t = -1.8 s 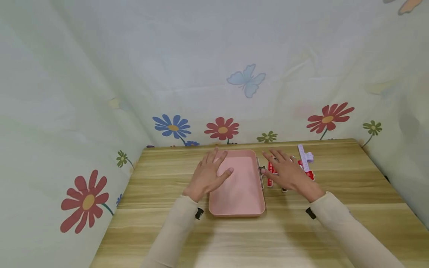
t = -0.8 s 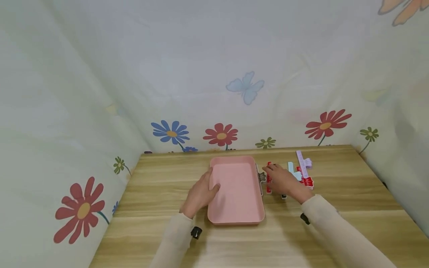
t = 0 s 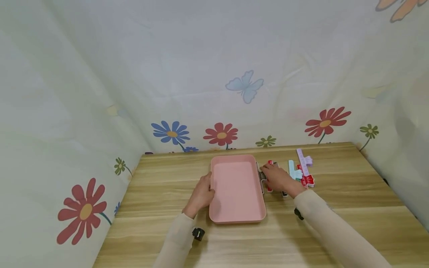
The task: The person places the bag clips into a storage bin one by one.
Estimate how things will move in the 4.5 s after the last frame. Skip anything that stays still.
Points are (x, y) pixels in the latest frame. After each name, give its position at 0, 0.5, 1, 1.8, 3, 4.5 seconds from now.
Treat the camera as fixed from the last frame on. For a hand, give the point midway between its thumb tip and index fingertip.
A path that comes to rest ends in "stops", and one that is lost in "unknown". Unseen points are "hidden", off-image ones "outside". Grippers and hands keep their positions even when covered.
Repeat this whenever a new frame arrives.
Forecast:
gray bag clip: (261, 178) (261, 178) (261, 177) (260, 173) (262, 165) (232, 166)
right hand: (257, 173) (255, 174) (256, 174) (258, 170) (259, 162) (231, 163)

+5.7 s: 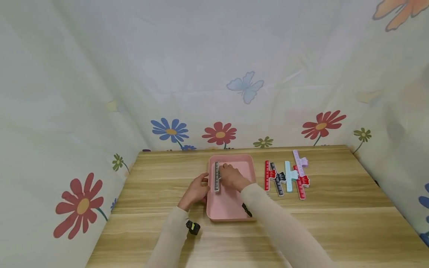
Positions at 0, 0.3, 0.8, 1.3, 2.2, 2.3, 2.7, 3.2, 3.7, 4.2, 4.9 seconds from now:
right hand: (216, 173) (215, 173) (214, 173) (216, 173) (229, 165) (232, 164) (245, 162) (258, 164) (265, 170) stops

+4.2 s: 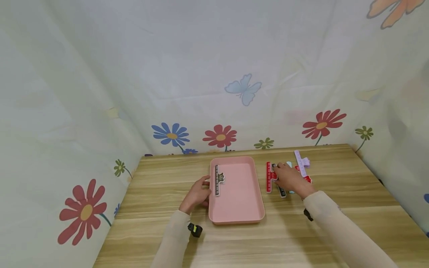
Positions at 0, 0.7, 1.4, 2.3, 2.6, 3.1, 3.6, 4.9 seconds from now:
red bag clip: (270, 176) (270, 176) (267, 176) (267, 172) (266, 170) (256, 167) (245, 166) (230, 171)
right hand: (267, 174) (266, 174) (263, 173) (264, 168) (262, 165) (254, 163) (243, 162) (228, 164)

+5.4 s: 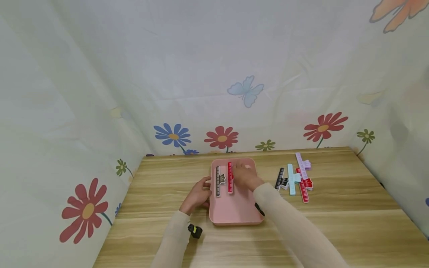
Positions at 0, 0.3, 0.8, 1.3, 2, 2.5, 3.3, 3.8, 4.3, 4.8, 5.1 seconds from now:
right hand: (228, 169) (227, 173) (226, 173) (227, 172) (232, 170) (241, 169) (262, 171) (269, 177) (273, 183) stops

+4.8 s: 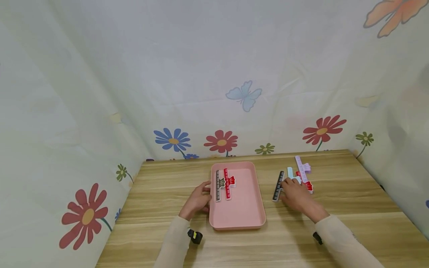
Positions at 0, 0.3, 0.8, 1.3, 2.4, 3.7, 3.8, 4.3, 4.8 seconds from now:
black bag clip: (278, 186) (279, 186) (278, 185) (276, 186) (272, 182) (261, 180) (261, 180) (256, 175) (249, 175)
right hand: (275, 188) (276, 186) (276, 185) (274, 184) (270, 178) (257, 177) (257, 176) (252, 172) (247, 172)

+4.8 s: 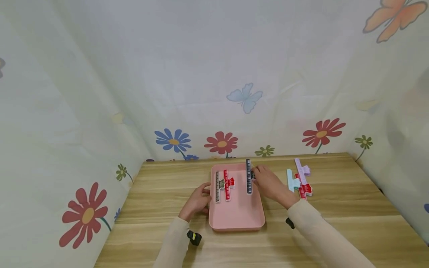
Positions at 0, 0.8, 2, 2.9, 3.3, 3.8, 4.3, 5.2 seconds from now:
black bag clip: (249, 176) (239, 177) (237, 184) stops
right hand: (247, 173) (238, 173) (235, 180) (234, 179) (236, 177) (244, 174) (256, 175) (282, 177)

